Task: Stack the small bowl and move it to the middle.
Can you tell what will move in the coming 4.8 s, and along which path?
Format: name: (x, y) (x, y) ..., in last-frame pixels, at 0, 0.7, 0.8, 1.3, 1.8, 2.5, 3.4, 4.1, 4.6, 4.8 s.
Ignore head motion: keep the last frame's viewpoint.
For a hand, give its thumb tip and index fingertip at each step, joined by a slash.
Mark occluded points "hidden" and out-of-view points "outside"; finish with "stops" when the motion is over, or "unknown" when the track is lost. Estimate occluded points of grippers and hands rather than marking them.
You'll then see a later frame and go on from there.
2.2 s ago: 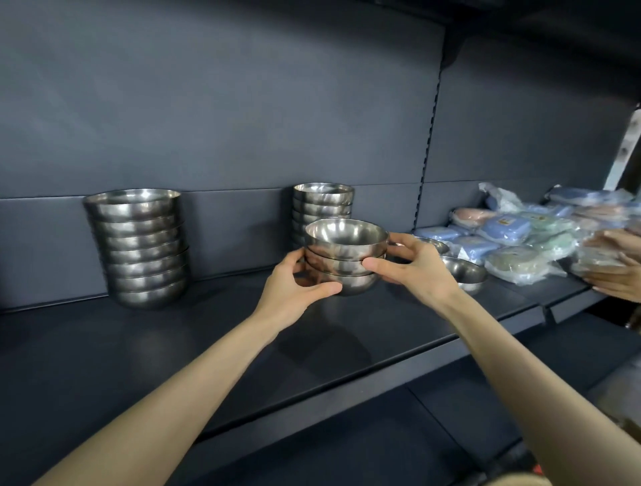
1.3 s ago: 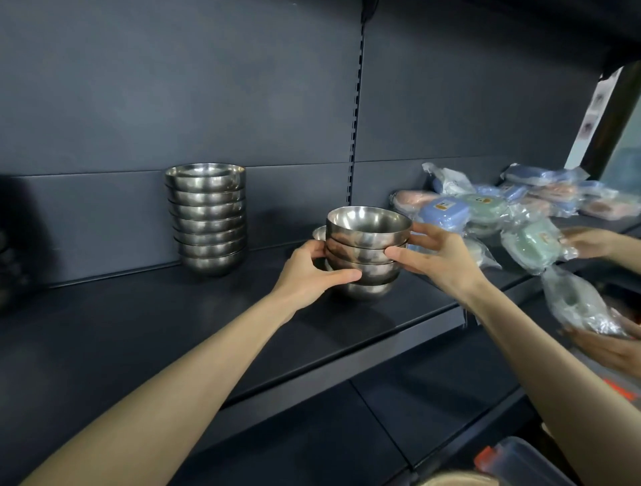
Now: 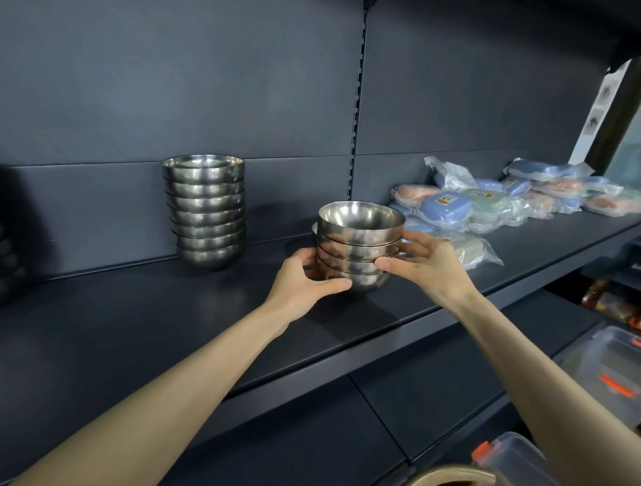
short stack of small steel bowls: (359, 246) (343, 201) (343, 201) (345, 216) (343, 220) (287, 249) (97, 255) stops
left hand: (348, 282)/(330, 254) (330, 224)/(318, 205) (330, 224)/(319, 204) (333, 234)/(323, 214) (330, 239)/(321, 219) (275, 282)/(260, 255) (62, 294)/(39, 265) (61, 290)/(42, 261) stops
right hand: (376, 263)/(387, 236) (349, 207)/(362, 188) (348, 206)/(362, 189) (351, 219)/(365, 202) (350, 223)/(361, 204) (299, 259)/(309, 232) (87, 266)/(129, 227) (86, 262)/(134, 225) (89, 264)/(135, 227) (71, 261)/(142, 220)

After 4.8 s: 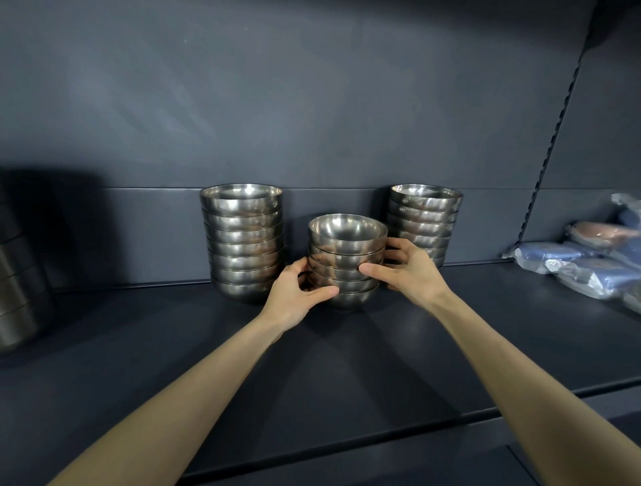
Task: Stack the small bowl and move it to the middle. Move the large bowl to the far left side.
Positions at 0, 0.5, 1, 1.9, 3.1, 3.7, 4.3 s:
left hand: (338, 289)/(327, 263) (338, 275)/(317, 251) (336, 272)/(324, 255) (333, 272)/(307, 246) outside unknown
right hand: (358, 267)/(381, 238) (357, 265)/(384, 219) (358, 259)/(385, 218) (358, 265)/(388, 219) outside/(165, 316) outside outside

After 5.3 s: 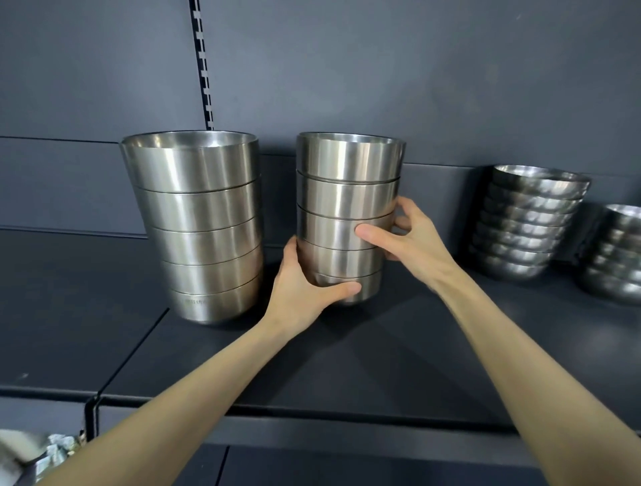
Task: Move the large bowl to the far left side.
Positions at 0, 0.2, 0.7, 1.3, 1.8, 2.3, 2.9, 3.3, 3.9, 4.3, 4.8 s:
stack of five large steel bowls: (347, 216) (365, 219) (350, 280) hidden hidden outside outside outside outside outside outside
left hand: (359, 286)/(294, 229) (382, 298)/(309, 232) (368, 459)/(258, 300) unknown
right hand: (355, 227)/(377, 194) (380, 232)/(398, 195) (371, 389)/(410, 236) unknown

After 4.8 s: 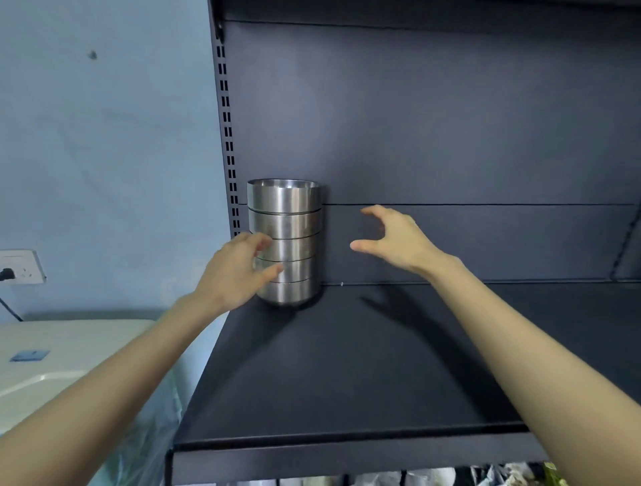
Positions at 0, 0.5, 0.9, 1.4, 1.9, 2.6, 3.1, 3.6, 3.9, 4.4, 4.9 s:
stack of five large steel bowls: outside outside outside outside outside outside outside outside outside (573, 308) (393, 273)
left hand: (282, 265)/(271, 243) (629, 333)/(596, 252) outside outside outside outside outside outside outside outside/(530, 265) (416, 271)/(351, 240)
right hand: (351, 242)/(361, 208) outside outside outside outside outside outside outside outside (606, 406)/(533, 316) (405, 334)/(407, 282)

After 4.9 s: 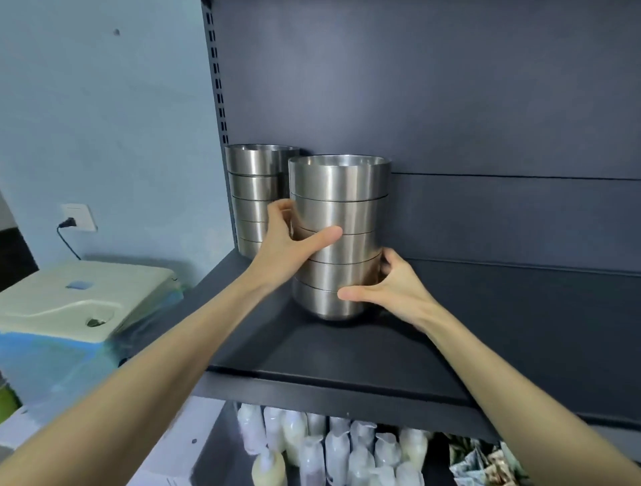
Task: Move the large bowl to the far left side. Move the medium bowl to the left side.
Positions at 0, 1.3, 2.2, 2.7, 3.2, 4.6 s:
stack of five large steel bowls: (338, 236) (341, 209) (341, 208) (333, 207) stops
left hand: (342, 233)/(300, 202) (329, 197)/(302, 184) (325, 204)/(303, 196) (381, 221)/(377, 186) outside outside
right hand: (338, 295)/(363, 249) (324, 249)/(366, 220) (329, 252)/(372, 218) (453, 241)/(479, 199) outside outside

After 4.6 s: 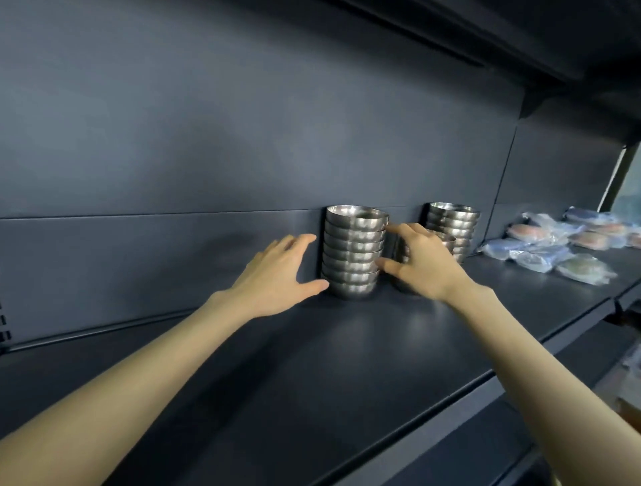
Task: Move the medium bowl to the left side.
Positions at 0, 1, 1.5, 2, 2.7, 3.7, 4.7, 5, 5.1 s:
stack of seven medium steel bowls: (354, 251) (351, 249) (351, 250) (345, 244) (132, 357) hidden hidden hidden hidden
left hand: (331, 277)/(316, 228) (363, 287)/(323, 257) (366, 285)/(331, 259) (364, 286)/(327, 260) outside/(69, 403) unknown
right hand: (376, 261)/(386, 226) (364, 253)/(375, 229) (364, 253)/(369, 233) (364, 250)/(363, 224) (142, 413)/(183, 297) unknown

